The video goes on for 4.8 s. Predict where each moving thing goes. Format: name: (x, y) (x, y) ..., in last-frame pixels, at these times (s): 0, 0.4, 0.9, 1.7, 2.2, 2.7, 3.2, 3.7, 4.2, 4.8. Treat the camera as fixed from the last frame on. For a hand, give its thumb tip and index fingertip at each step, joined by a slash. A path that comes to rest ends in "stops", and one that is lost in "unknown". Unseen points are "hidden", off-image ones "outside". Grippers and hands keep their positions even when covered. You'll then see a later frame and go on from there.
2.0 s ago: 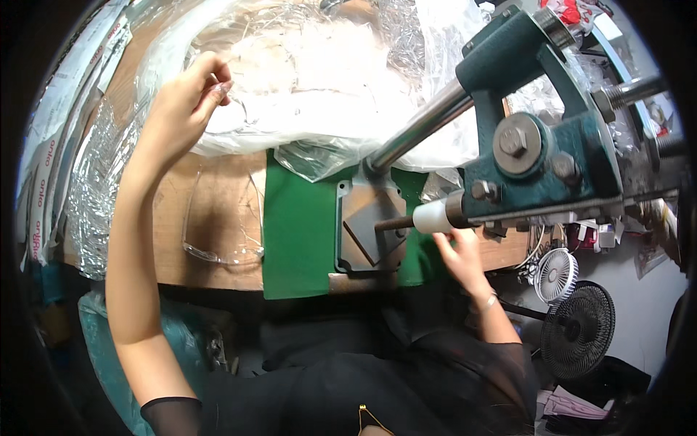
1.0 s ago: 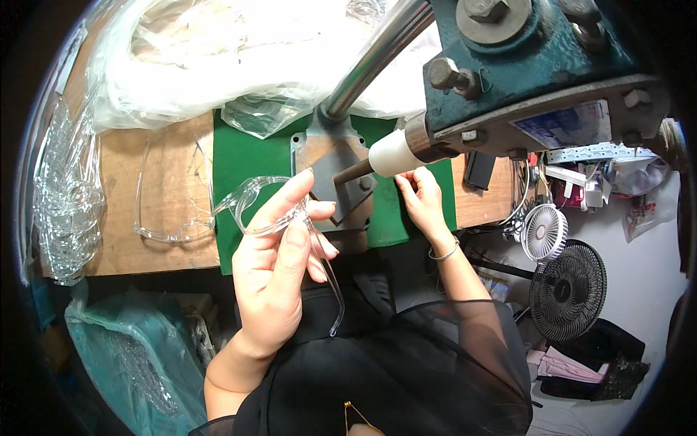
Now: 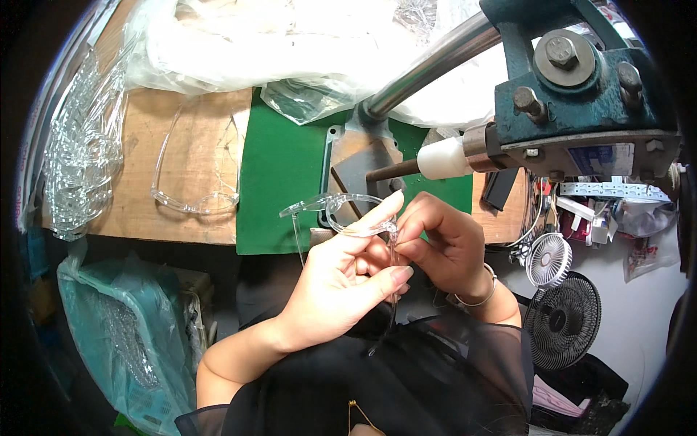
clear plastic eyeglass frame: (346, 209) (357, 211) (361, 213) (421, 148) (332, 124) (348, 201) (352, 243) (349, 252) stops
cloth-wrapped press lever: (671, 185) (671, 185) (671, 185) (640, 244) (675, 184) stops
left hand: (407, 275)/(391, 200) (409, 280)/(396, 201) (411, 285)/(402, 205) (469, 180)/(446, 142) (380, 225)/(409, 171) (357, 210)/(358, 200) (402, 262)/(398, 196) (404, 269)/(401, 203) (401, 272)/(399, 197) (403, 281)/(402, 203)
right hand: (393, 247)/(403, 240) (398, 247)/(405, 237) (401, 254)/(408, 240) (557, 424)/(589, 376) (592, 224)/(593, 185) (421, 184)/(424, 182) (432, 204)/(434, 202) (400, 247)/(410, 239) (395, 256)/(407, 244) (402, 261)/(411, 247)

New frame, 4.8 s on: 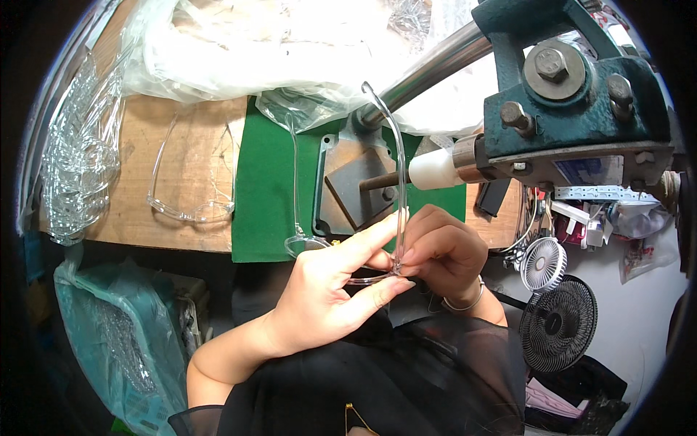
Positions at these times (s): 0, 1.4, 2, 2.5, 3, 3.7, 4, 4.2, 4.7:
clear plastic eyeglass frame: (346, 264) (422, 191) (357, 226) (187, 212) (201, 207) stops
clear plastic eyeglass frame: hidden hidden hidden hidden hidden (247, 25) (237, 76) (258, 156) (311, 202)
cloth-wrapped press lever: (669, 191) (629, 243) (672, 202) (670, 220) (668, 235) stops
left hand: (396, 289)/(394, 212) (451, 199)/(435, 146) (410, 229)/(395, 165) (235, 218)/(227, 201) (339, 10)/(326, 4) (212, 1)/(235, 50) (184, 116)/(221, 68) (200, 152)/(253, 116) (386, 281)/(378, 196)
right hand: (394, 269)/(403, 256) (595, 424)/(625, 373) unknown

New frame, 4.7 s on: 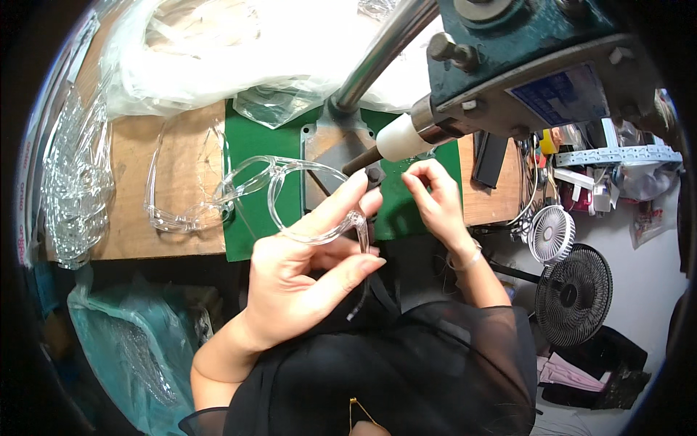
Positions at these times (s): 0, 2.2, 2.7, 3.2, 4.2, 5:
clear plastic eyeglass frame: (281, 191) (401, 137) (298, 125) (326, 226) (324, 259) (354, 207)
left hand: (369, 263)/(349, 176) (433, 155)/(404, 112) (338, 211)/(326, 155) (291, 190)/(315, 206) (374, 280)/(354, 200) (404, 204)/(385, 132)
right hand: (403, 181)/(406, 180) (593, 402)/(642, 329) (412, 174)/(415, 171) (407, 164)/(411, 166) (364, 257)/(373, 243) (634, 210)/(637, 169)

